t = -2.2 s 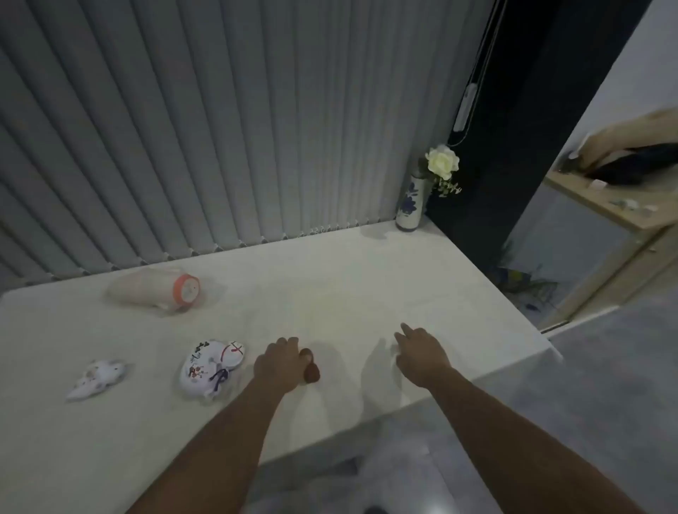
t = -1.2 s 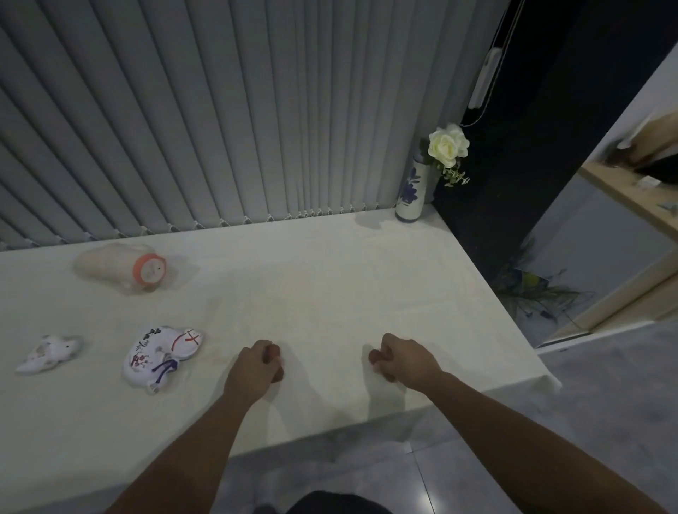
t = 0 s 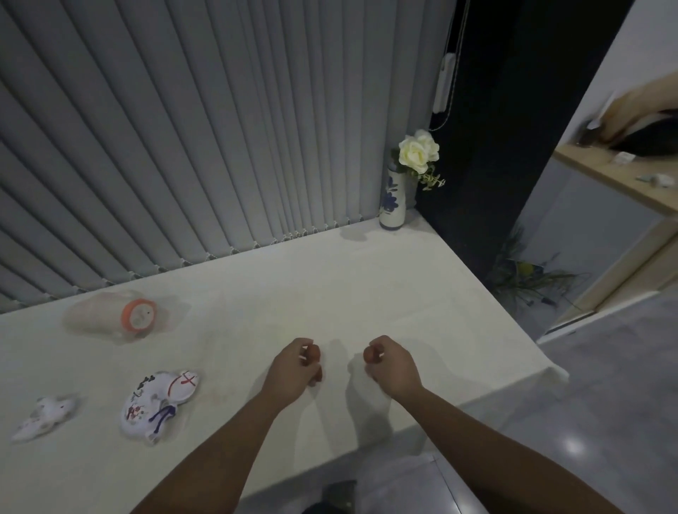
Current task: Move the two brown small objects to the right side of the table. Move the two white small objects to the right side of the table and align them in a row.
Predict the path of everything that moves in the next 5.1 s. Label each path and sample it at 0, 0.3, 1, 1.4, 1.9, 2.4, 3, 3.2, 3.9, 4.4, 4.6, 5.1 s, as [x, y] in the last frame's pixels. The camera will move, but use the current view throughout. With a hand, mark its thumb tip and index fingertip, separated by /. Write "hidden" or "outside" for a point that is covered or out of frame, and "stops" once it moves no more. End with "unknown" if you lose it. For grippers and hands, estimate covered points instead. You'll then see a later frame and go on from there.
small brown wooden figurine: [314, 361] [336, 328] [369, 304] stops
small brown wooden figurine: [371, 357] [380, 333] [389, 310] stops
small white ceramic figurine: [46, 418] [46, 418] [46, 418] [46, 418] [46, 418] [46, 418] [46, 418] [68, 407] [82, 403] [80, 399] [83, 395] [107, 380]
white lucky cat figurine with purple cord: [157, 403] [157, 403] [157, 403] [157, 403] [157, 403] [157, 403] [174, 399] [172, 389] [166, 388] [161, 388] [154, 389] [154, 395]
left hand: [310, 367]/[313, 347] [327, 335]/[335, 319] [359, 307]/[371, 296] [362, 312]/[369, 291] [340, 322]/[339, 300] [238, 363]/[235, 342] [63, 426]/[56, 403] [43, 438]/[39, 407] [64, 402]/[62, 396] [57, 410]/[57, 389] [62, 404]/[59, 385] [97, 390]/[86, 370]
right hand: [371, 366]/[370, 353] [379, 338]/[381, 327] [389, 313]/[389, 307] [387, 311]/[391, 305] [379, 326]/[384, 310] [305, 366]/[305, 338] [151, 399]/[178, 383] [124, 398]/[162, 375] [117, 414]/[157, 358] [103, 419]/[167, 357] [103, 418]/[155, 356] [113, 419]/[156, 358]

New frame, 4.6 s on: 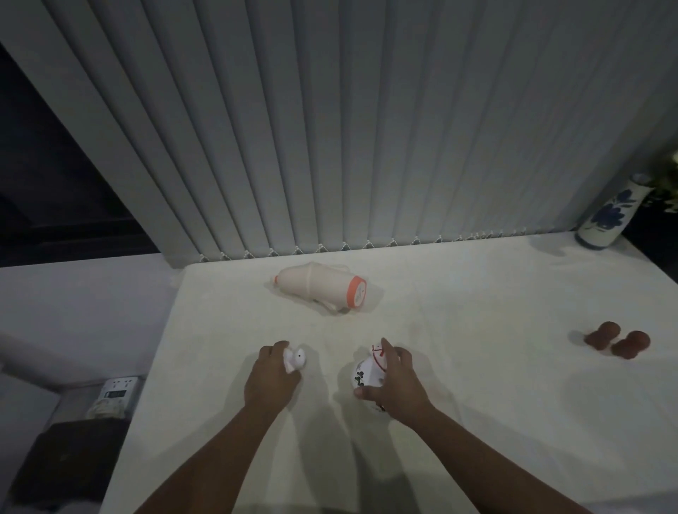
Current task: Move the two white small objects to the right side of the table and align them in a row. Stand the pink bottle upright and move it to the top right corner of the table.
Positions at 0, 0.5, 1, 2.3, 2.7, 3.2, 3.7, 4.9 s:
small white ceramic figurine: [293, 358] [318, 349] [344, 339] [489, 295] [498, 294] [499, 297] hidden [501, 298]
white lucky cat figurine with purple cord: [371, 371] [373, 378] [408, 370] [531, 313] [538, 314] [546, 312] [557, 314] [557, 314]
left hand: [297, 366]/[288, 346] [331, 361]/[316, 337] [368, 350]/[346, 333] [510, 294]/[492, 291] [516, 292]/[497, 292] [509, 300]/[492, 293] [411, 315]/[403, 306] [306, 254]/[279, 279]
right hand: [352, 392]/[383, 339] [362, 397]/[383, 341] [414, 393]/[415, 334] [557, 337]/[533, 292] [558, 338]/[537, 296] [561, 337]/[541, 295] [488, 324]/[480, 288] [331, 296]/[342, 267]

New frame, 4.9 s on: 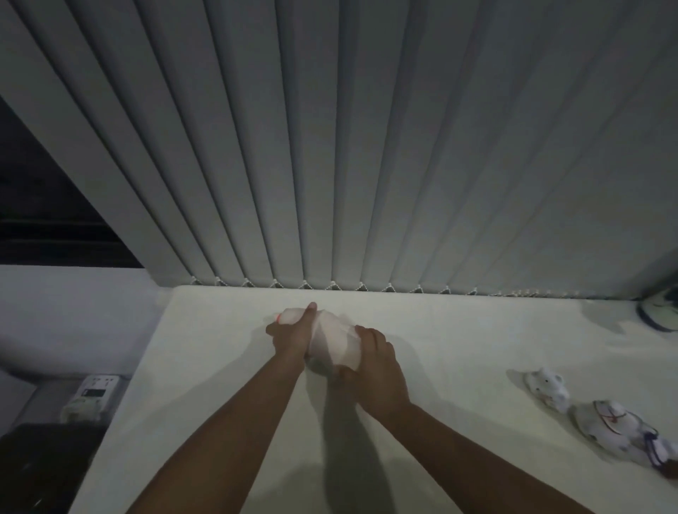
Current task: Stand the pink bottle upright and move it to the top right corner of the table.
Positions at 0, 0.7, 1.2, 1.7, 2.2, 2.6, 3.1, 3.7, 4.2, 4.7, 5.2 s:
pink doll-shaped bottle: [325, 339] [328, 365] [328, 388] [372, 378] [484, 327] [527, 322] [530, 325] [528, 329] [526, 327] [539, 309] [648, 293]
left hand: [315, 301]/[279, 322] [314, 328]/[288, 317] [327, 367]/[299, 325] [373, 368]/[354, 337] [497, 322]/[491, 285] [541, 319]/[537, 283] [537, 326]/[530, 290] [537, 354]/[512, 317] [527, 362]/[517, 317] [528, 344]/[531, 300] [636, 328]/[635, 277]
right hand: [340, 365]/[358, 326] [330, 386]/[346, 355] [335, 415]/[347, 375] [383, 407]/[380, 360] [494, 361]/[494, 319] [538, 351]/[537, 306] [540, 352]/[545, 313] [546, 357]/[538, 312] [541, 358]/[537, 315] [548, 337]/[556, 296] [655, 322]/[672, 273]

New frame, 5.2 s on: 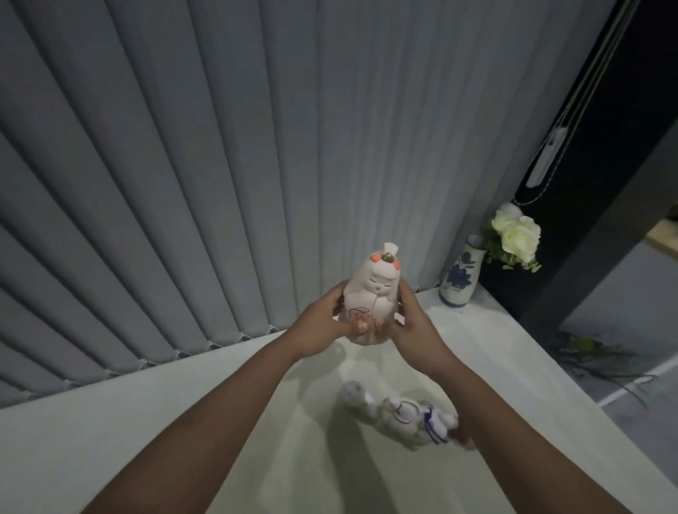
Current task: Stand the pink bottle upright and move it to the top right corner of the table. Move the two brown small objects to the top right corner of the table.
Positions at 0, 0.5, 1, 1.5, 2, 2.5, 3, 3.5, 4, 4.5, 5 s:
small brown wooden figurine: [460, 435] [460, 435] [460, 435] [460, 435] [460, 435] [460, 435] [460, 435] [466, 427] [469, 417] [500, 382] [505, 364]
small brown wooden figurine: [489, 434] [489, 434] [489, 434] [489, 434] [489, 434] [489, 434] [489, 434] [490, 432] [492, 422] [530, 375] [541, 351]
pink doll-shaped bottle: [373, 296] [446, 277] [434, 276] stops
left hand: [369, 330]/[365, 284] [453, 304]/[442, 269] [440, 298]/[420, 276] [437, 288]/[422, 268] [437, 284]/[421, 262] [431, 324]/[423, 310] [459, 416]/[460, 393] [464, 428]/[472, 423] [474, 419]/[471, 413] [515, 385]/[500, 375] [518, 367]/[502, 355]
right hand: [381, 319]/[383, 274] [459, 297]/[457, 254] [451, 291]/[449, 253] [446, 283]/[449, 253] [444, 284]/[450, 257] [456, 317]/[463, 291] [490, 410]/[479, 377] [492, 437]/[487, 413] [501, 431]/[491, 420] [541, 381]/[526, 372] [551, 355]/[534, 343]

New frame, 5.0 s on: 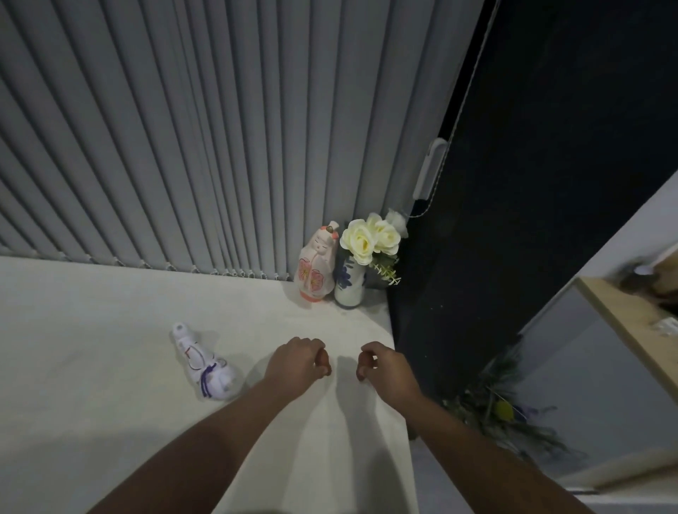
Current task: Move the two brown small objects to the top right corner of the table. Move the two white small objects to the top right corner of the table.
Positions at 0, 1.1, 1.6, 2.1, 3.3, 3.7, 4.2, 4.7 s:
small brown wooden figurine: [322, 361] [347, 340] stops
small brown wooden figurine: [364, 364] [363, 336] stops
white lucky cat figurine with purple cord: [212, 374] [212, 374] [212, 374] [212, 374] [212, 374] [212, 374] [211, 371] [204, 362]
left hand: [324, 365]/[321, 351] [347, 340]/[344, 327] [347, 338]/[342, 329] [353, 340]/[345, 332] [319, 351]/[312, 328] [248, 369]/[249, 349] [176, 344]/[194, 338] [153, 358]/[183, 340]
right hand: [369, 370]/[362, 354] [369, 341]/[362, 333] [369, 339]/[363, 332] [366, 337]/[361, 327] [374, 353]/[364, 333] [313, 360]/[311, 336] [217, 371]/[229, 343] [187, 371]/[208, 357]

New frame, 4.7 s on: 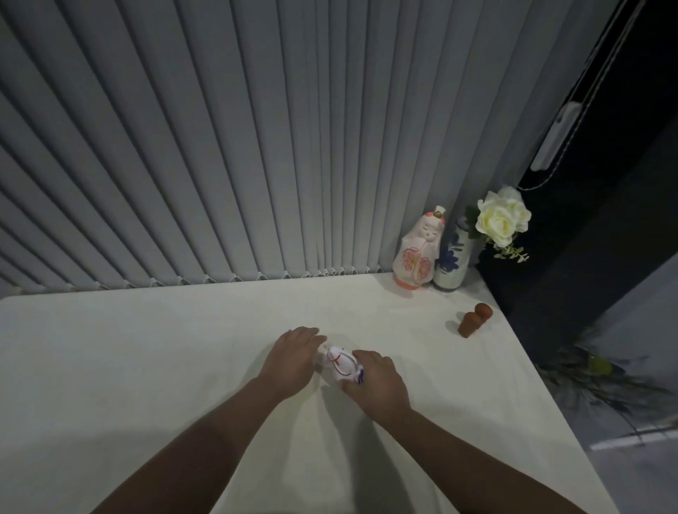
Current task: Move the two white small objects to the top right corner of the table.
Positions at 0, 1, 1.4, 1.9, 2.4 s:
small white ceramic figurine: [320, 354] [353, 315] [375, 298] [379, 301] [379, 304]
white lucky cat figurine with purple cord: [344, 366] [386, 320] [411, 303] stops
left hand: [302, 370]/[319, 348] [343, 308]/[347, 294] [366, 290]/[370, 279] [373, 294]/[377, 283] [374, 298]/[378, 283]
right hand: [342, 379]/[352, 361] [385, 323]/[389, 306] [416, 302]/[418, 292] [418, 301]/[417, 289] [421, 305]/[419, 295]

